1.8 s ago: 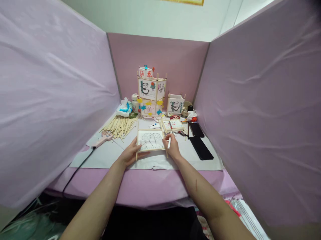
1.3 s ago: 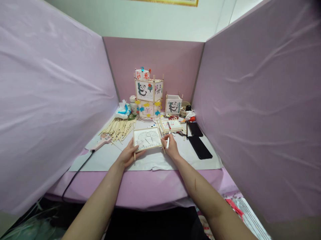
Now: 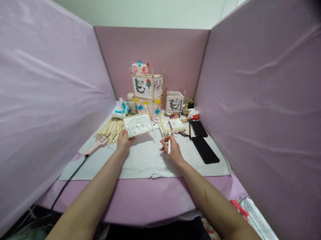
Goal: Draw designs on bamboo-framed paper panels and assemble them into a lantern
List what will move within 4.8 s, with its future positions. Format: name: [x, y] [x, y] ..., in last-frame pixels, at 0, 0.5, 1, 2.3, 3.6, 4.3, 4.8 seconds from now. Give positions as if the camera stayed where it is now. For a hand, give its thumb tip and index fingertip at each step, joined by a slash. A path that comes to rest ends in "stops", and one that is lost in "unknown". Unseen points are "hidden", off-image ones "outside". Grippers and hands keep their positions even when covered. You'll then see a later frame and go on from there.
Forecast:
bamboo-framed panel with black tree drawing: [138, 125] [141, 117] [144, 112] [147, 111] stops
bamboo-framed panel with colorful flower drawing: [173, 125] [173, 125] [173, 125] [173, 125] [173, 123] [151, 152] [149, 151]
white pen: [170, 145] [179, 142] [178, 143] [181, 141] [188, 124] [174, 156] [170, 154]
red and gray marker pen: [170, 125] [170, 125] [170, 125] [170, 126] [159, 119] [130, 154] [129, 151]
left hand: [126, 128]/[129, 129] [131, 118]/[132, 121] [135, 114]/[137, 115] [169, 122]/[166, 124] [165, 121]/[163, 121] [135, 154]/[137, 158] [135, 152]/[135, 155]
right hand: [162, 140]/[164, 141] [172, 136]/[172, 138] [171, 137]/[172, 140] [174, 135]/[173, 137] [184, 123]/[184, 121] [167, 155]/[167, 151] [165, 153]/[164, 149]

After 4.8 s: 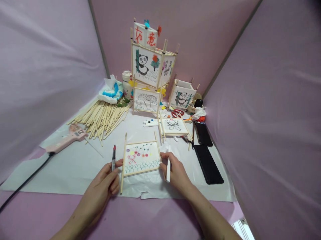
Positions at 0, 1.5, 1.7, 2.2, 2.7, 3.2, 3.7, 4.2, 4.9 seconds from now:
white pen: [169, 168] [166, 159] [168, 160] [167, 159] [167, 157] stops
red and gray marker pen: [114, 158] [123, 129] [123, 128] [119, 127] [119, 125] [113, 126] [109, 127] [108, 128] [111, 125]
left hand: [122, 166]/[123, 163] [126, 134]/[127, 135] [125, 134]/[125, 136] [122, 134]/[122, 136] [123, 132]/[124, 134] [119, 134]/[122, 136] stops
right hand: [163, 165]/[161, 159] [162, 155]/[160, 150] [163, 156]/[161, 150] [162, 157]/[160, 149] [163, 156]/[161, 148] [164, 153]/[163, 149] [164, 152]/[163, 148] stops

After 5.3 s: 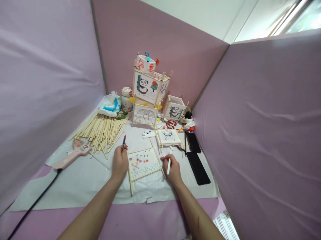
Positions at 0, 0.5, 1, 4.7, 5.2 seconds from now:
bamboo-framed panel with colorful flower drawing: [144, 163] [145, 163] [145, 164] [144, 171] [144, 171]
white pen: [169, 165] [169, 167] [170, 167] [168, 152] [169, 157]
right hand: [166, 159]/[164, 160] [165, 161]/[163, 162] [165, 161]/[164, 162] [159, 152]/[158, 152] [159, 155]/[159, 155]

